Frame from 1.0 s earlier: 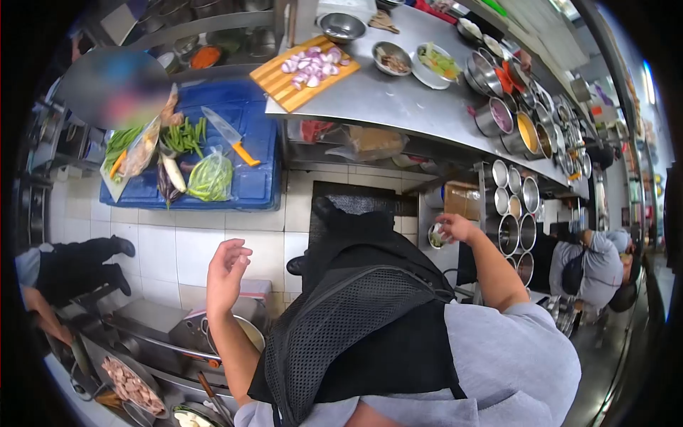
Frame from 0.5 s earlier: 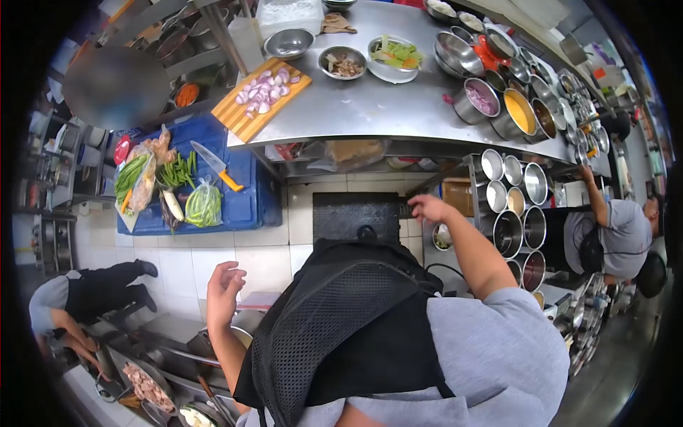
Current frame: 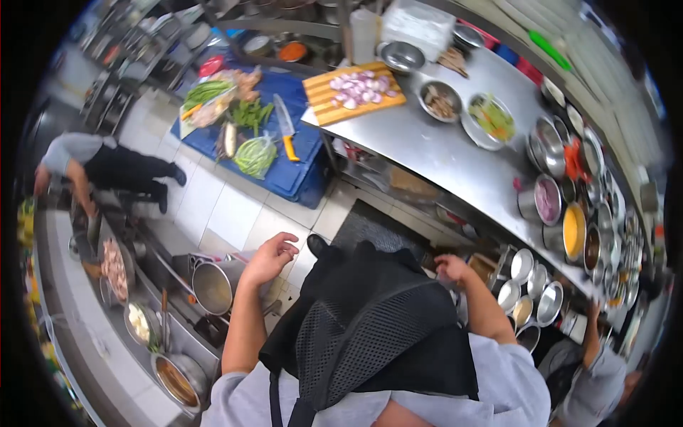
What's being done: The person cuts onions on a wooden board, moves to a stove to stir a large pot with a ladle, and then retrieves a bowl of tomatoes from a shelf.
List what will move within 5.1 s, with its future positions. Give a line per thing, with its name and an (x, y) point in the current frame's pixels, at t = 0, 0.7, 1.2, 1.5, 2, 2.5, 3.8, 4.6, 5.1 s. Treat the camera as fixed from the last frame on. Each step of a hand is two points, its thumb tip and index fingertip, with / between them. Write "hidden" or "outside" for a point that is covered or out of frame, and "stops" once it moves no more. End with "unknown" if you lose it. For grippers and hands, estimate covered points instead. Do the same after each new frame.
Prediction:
left hand: (289, 255)/(297, 242) (226, 187)/(236, 175) (218, 181)/(227, 173) (204, 201)/(210, 192) (183, 254)/(184, 254) (123, 291)/(127, 294) (145, 347)/(142, 349) (131, 237)/(130, 231) (131, 230)/(132, 224)
right hand: (440, 267)/(434, 259) (408, 216)/(403, 209) (347, 154)/(337, 152) (293, 95)/(288, 97) (267, 103)/(263, 104) (197, 152)/(199, 153) (182, 168)/(185, 168) (270, 163)/(274, 160) (263, 179)/(265, 176)

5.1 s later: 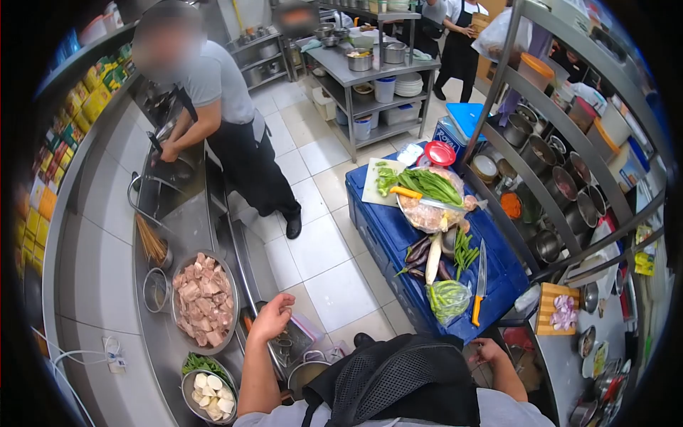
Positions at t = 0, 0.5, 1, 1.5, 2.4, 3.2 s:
left hand: (290, 311)/(292, 299) (314, 324)/(321, 309) (406, 413)/(402, 403) outside outside outside
right hand: (478, 354)/(471, 343) (485, 365)/(476, 354) (516, 342)/(509, 336) (489, 347)/(477, 346) (346, 381)/(322, 364) unknown

